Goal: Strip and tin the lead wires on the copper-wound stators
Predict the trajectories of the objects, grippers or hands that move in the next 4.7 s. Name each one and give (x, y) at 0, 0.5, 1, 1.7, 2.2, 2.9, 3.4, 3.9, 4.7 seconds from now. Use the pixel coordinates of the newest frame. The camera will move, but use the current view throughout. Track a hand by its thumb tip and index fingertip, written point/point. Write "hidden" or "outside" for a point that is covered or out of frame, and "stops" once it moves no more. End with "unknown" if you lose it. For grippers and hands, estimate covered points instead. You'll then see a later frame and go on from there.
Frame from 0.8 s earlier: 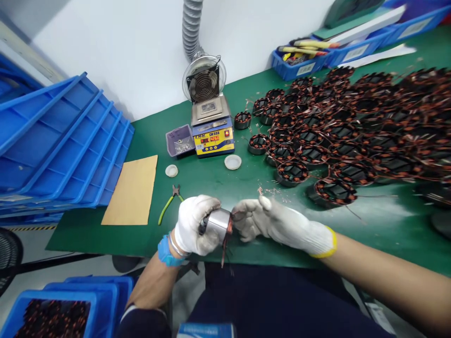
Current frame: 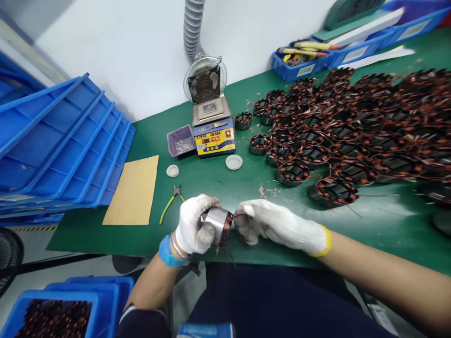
copper-wound stator: (216, 225) (224, 202) (231, 229) (211, 209) (207, 208) (220, 221) (224, 219) (228, 206) (220, 199)
left hand: (215, 226)/(223, 209) (208, 207)/(218, 204) (210, 207)/(230, 196) (190, 189)/(216, 204) (181, 190)/(206, 209) (197, 190)/(210, 200) (211, 186)/(224, 195) (213, 185)/(237, 196) (206, 184)/(219, 189)
right hand: (242, 204)/(240, 221) (249, 212)/(252, 221) (244, 211)/(247, 217) (242, 221)/(234, 202) (239, 216)/(231, 210) (223, 203)/(219, 211) (226, 199)/(226, 207) (236, 192)/(232, 199) (242, 204)/(230, 200)

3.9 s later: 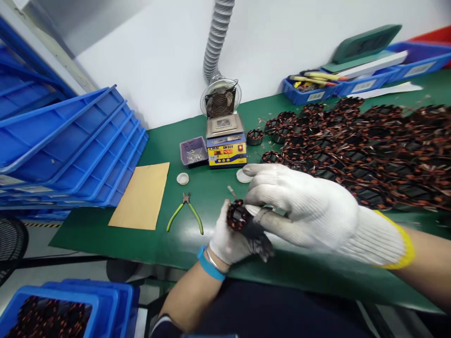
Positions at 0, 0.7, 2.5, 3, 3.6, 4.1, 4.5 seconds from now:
copper-wound stator: (240, 218) (231, 211) (236, 223) (242, 228) (247, 219) (230, 216) hidden
left hand: (224, 195)/(248, 208) (217, 195)/(230, 200) (210, 197)/(221, 212) (225, 196)/(239, 207) (230, 200)/(257, 207) (218, 201)/(225, 194) unknown
right hand: (252, 203)/(248, 209) (255, 217)/(242, 212) (245, 213)/(250, 220) (248, 215)/(251, 221) (255, 198)/(258, 204) (257, 214)/(254, 207) (254, 206)/(243, 189)

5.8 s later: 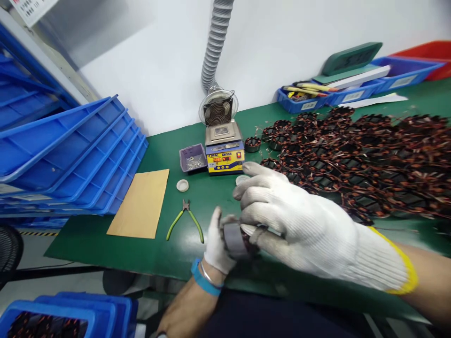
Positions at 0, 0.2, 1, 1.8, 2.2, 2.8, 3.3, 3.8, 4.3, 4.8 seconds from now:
copper-wound stator: (240, 240) (253, 235) (260, 250) (230, 251) (229, 250) (219, 250) (205, 245) (181, 268) (191, 266) (206, 252)
green-handled cutting pliers: (186, 214) (186, 214) (186, 214) (186, 214) (186, 214) (186, 214) (186, 214) (190, 222) hidden hidden
left hand: (213, 206)/(222, 218) (232, 211)/(246, 219) (238, 220)/(258, 223) (235, 243)/(237, 237) (234, 242)/(235, 236) (220, 239)/(225, 236) (205, 234)/(205, 226) (183, 256)/(181, 243) (192, 257)/(191, 240) (207, 243)/(204, 230)
right hand: (251, 219)/(245, 227) (258, 219)/(254, 227) (263, 223)/(261, 231) (263, 238)/(241, 196) (258, 236)/(241, 197) (271, 227)/(257, 205) (220, 232)/(215, 215) (196, 229)/(198, 205) (229, 231)/(216, 218) unknown

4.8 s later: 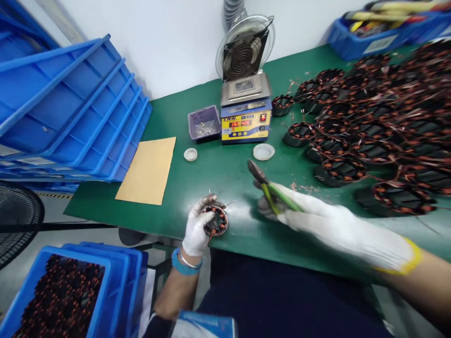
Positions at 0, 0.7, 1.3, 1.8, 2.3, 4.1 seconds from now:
copper-wound stator: (214, 221) (229, 220) (243, 236) (249, 237) (259, 254) (232, 192)
green-handled cutting pliers: hidden (286, 227) (308, 230) (318, 234) (329, 232) (292, 223)
left hand: (216, 212)/(213, 199) (235, 211)/(231, 197) (250, 231)/(257, 213) (261, 234)/(268, 220) (282, 264)/(299, 256) (253, 190)/(227, 182)

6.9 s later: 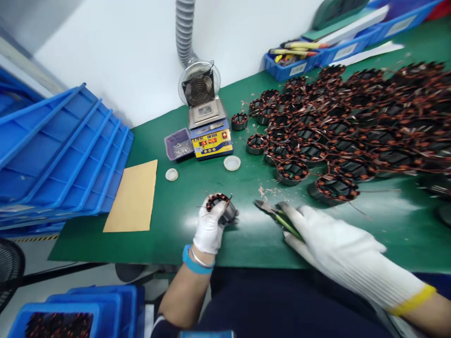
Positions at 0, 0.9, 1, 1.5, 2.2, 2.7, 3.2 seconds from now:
copper-wound stator: (222, 209) (253, 213) (257, 210) (261, 212) (268, 188) (246, 157) (241, 157)
green-handled cutting pliers: (278, 217) (288, 218) stops
left hand: (230, 198)/(220, 198) (222, 188)/(245, 193) (210, 194)/(234, 182) (247, 196)/(230, 209) (228, 180)/(228, 193) (223, 181)/(219, 184) (225, 185)/(222, 184)
right hand: (286, 227)/(278, 210) (250, 223)/(243, 193) (254, 220)/(247, 188) (264, 221)/(246, 192) (265, 196)/(254, 167) (249, 165)/(233, 150) (245, 162)/(232, 150)

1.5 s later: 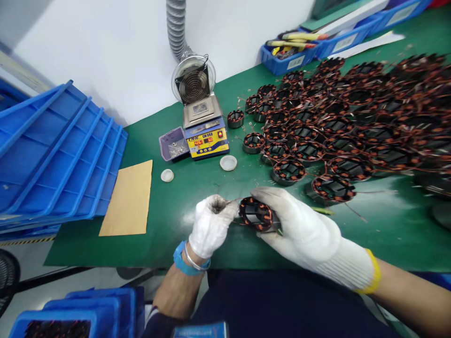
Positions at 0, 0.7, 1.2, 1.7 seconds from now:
copper-wound stator: (258, 214) (265, 190) (242, 156) (238, 156)
left hand: (243, 200)/(226, 214) (224, 184)/(224, 195) (219, 183)/(215, 185) (221, 185)/(218, 185)
right hand: (261, 223)/(243, 194) (261, 197)/(251, 168) (246, 165)/(229, 149) (241, 162)/(228, 149)

